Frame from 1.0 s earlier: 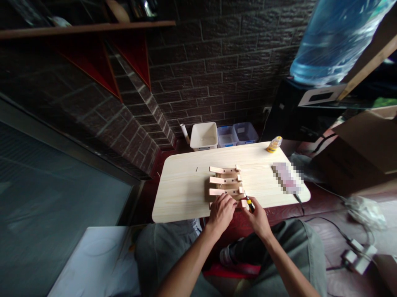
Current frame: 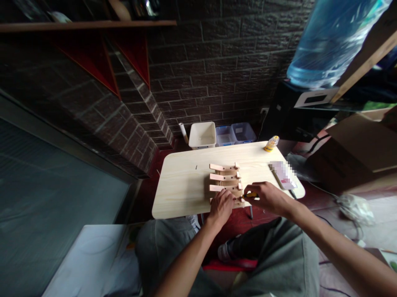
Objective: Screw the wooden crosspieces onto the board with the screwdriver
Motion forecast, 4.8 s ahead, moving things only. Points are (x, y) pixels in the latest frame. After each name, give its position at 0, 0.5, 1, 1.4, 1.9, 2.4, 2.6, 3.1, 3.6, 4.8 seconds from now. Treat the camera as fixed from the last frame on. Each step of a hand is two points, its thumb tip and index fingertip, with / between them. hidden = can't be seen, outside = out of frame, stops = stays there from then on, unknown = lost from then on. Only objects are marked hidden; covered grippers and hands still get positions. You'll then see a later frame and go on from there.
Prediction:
yellow and black screwdriver: (251, 195) (238, 192) (236, 192) stops
right hand: (249, 198)/(245, 198) (240, 197)/(238, 197) (239, 194)/(237, 197) (238, 192)/(236, 196) (238, 195)/(235, 198) (238, 195)/(235, 197) (237, 196)/(235, 197) (236, 195)/(233, 197) (237, 198)/(233, 199) (240, 198)/(237, 198)

